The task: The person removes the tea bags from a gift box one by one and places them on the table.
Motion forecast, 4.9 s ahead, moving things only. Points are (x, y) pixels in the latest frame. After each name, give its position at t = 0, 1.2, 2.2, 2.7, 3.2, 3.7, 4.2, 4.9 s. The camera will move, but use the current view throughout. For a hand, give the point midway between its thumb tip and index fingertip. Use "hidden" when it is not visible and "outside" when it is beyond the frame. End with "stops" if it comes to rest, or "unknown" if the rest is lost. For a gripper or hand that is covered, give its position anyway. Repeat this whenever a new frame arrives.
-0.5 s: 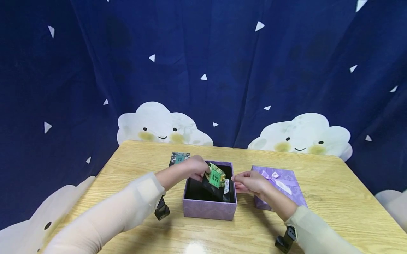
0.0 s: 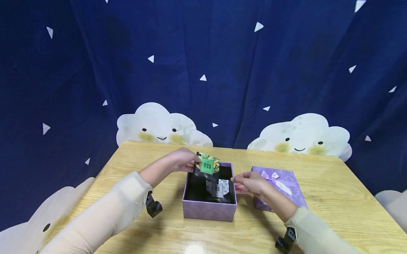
green tea bag packet: (207, 168) (175, 153) (159, 156) (158, 156) stops
left hand: (202, 162) (172, 149) (155, 153) (152, 153) stops

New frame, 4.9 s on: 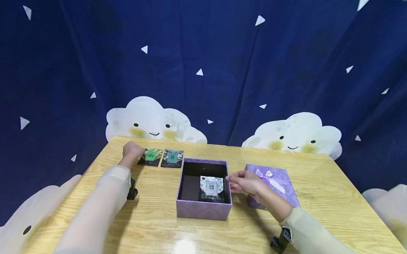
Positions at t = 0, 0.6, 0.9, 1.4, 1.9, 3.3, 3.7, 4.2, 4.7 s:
left hand: (143, 151) (152, 144) (159, 144) (169, 145) (182, 146) (208, 170) (206, 175) (213, 175) (220, 179)

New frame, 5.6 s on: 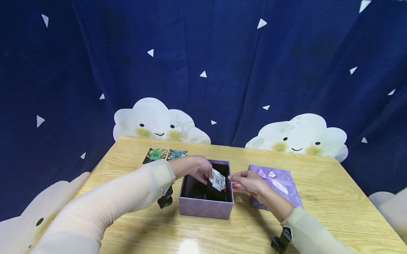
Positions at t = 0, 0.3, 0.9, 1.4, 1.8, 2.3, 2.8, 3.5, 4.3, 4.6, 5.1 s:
white and black tea bag packet: (217, 183) (212, 178) (204, 168) (191, 161) (182, 158) (173, 156) (170, 165) (171, 176) stops
left hand: (215, 178) (210, 174) (199, 161) (188, 158) (179, 154) (169, 153) (166, 159) (167, 170) (164, 176) stops

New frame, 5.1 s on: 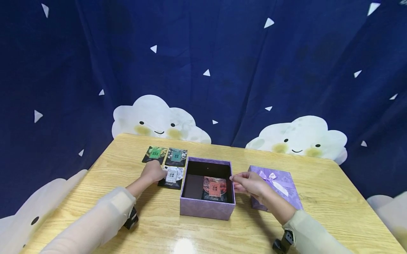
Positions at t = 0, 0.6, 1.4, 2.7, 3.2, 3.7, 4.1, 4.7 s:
left hand: (165, 174) (163, 174) (163, 173) (196, 153) (213, 163) (214, 171) (214, 175) (220, 173)

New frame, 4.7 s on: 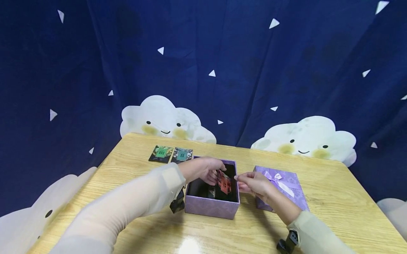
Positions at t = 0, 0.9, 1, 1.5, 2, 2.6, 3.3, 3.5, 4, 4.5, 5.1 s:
red tea bag packet: (223, 184) (223, 181) (222, 180) (217, 171) (204, 163) (189, 155) (167, 156) (162, 158) (156, 170) (153, 173) (154, 173)
left hand: (225, 173) (224, 178) (222, 176) (216, 166) (203, 158) (188, 152) (165, 153) (161, 156) (155, 169) (147, 173) (146, 172)

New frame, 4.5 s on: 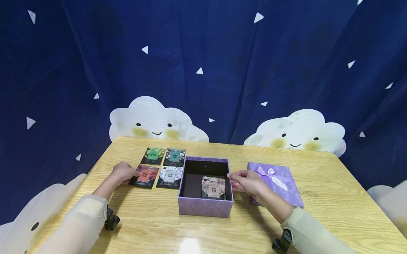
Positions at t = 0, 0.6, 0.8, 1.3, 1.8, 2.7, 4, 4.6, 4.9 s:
left hand: (139, 176) (137, 176) (138, 175) (139, 175) (137, 175) (141, 164) (182, 153) (201, 161) (207, 170)

